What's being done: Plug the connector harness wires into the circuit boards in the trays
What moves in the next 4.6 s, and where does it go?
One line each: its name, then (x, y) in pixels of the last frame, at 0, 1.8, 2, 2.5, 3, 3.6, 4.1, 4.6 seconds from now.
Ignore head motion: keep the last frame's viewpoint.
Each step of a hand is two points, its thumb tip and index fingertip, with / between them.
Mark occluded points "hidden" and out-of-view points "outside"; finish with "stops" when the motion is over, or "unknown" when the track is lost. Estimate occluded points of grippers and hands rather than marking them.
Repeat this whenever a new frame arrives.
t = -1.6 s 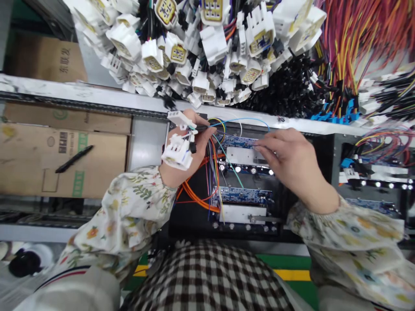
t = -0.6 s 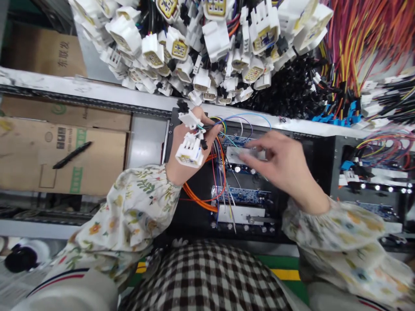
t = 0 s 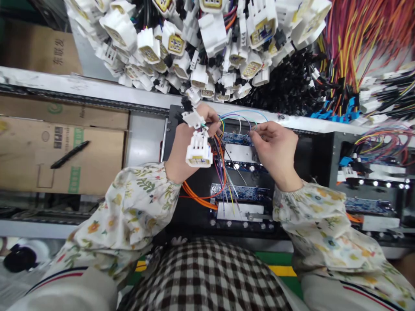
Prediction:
wire harness with white connectors: (202, 140) (197, 132) (192, 129) (196, 133) (202, 136) (195, 137) (190, 135) (199, 141)
right hand: (253, 133)/(251, 133) (275, 132)/(273, 133) (274, 131)/(272, 132) (270, 134)/(270, 136) (294, 151)/(288, 155) (282, 146)/(284, 148) (263, 174)/(260, 173) (266, 138)/(266, 137)

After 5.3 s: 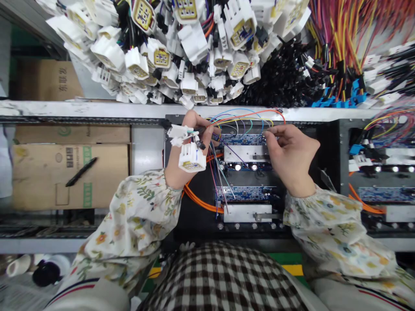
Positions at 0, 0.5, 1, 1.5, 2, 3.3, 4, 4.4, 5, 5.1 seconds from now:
wire harness with white connectors: (194, 145) (194, 143) (192, 143) (194, 142) (198, 146) (200, 144) (200, 144) (205, 144) stops
right hand: (268, 134)/(267, 134) (237, 141)/(232, 140) (228, 139)/(224, 139) (228, 153)/(229, 156) (250, 136)/(250, 136) (268, 135)/(268, 134) (238, 162)/(241, 164) (233, 140)/(235, 142) (227, 145)/(233, 147) (234, 154)/(235, 155)

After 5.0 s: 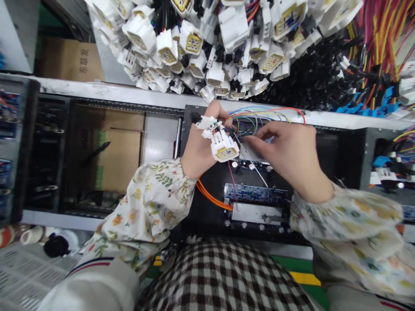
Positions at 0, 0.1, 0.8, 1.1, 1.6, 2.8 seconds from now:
left hand: (236, 122)/(229, 125) (235, 123)/(229, 125) (243, 117)/(233, 123) (243, 118)/(232, 125) (240, 120)/(233, 125) unknown
right hand: (245, 141)/(251, 144) (252, 151)/(253, 152) (272, 136)/(271, 137) (270, 136)/(269, 136) (296, 136)/(293, 135) (254, 131)/(253, 132)

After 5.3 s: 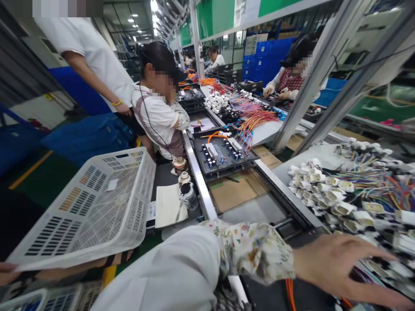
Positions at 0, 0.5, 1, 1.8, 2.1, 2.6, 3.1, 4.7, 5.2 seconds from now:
wire harness with black connectors: hidden hidden hidden (372, 269) (372, 269) (372, 275) (366, 262) (356, 255) (335, 249)

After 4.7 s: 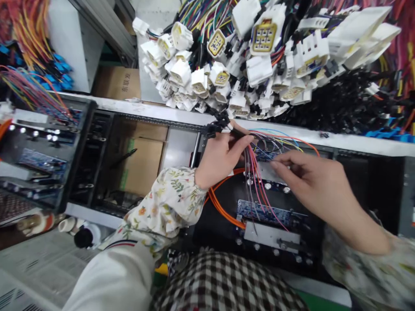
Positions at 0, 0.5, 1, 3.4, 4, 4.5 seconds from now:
wire harness with black connectors: (237, 134) (225, 145) (221, 146) (237, 137) (225, 149) (224, 150)
left hand: (252, 135)/(247, 138) (245, 142)/(249, 146) (252, 141)/(247, 141) (257, 140)/(255, 151) (252, 144)/(252, 144) (254, 141)/(253, 143)
right hand: (275, 166)/(273, 169) (292, 156)/(296, 157) (287, 158)/(288, 159) (296, 175)/(296, 175) (288, 157)/(290, 157) (284, 158)/(287, 160)

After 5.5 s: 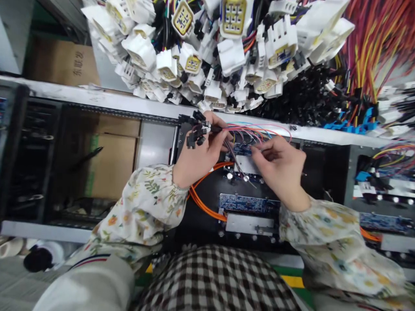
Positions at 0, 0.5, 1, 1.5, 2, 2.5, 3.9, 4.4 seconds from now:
right hand: (254, 150)/(257, 153) (244, 153)/(251, 151) (290, 157)/(291, 158) (277, 155)/(280, 159) (276, 154)/(279, 161) (270, 163)/(268, 164) (257, 149)/(258, 151) (257, 147)/(258, 150)

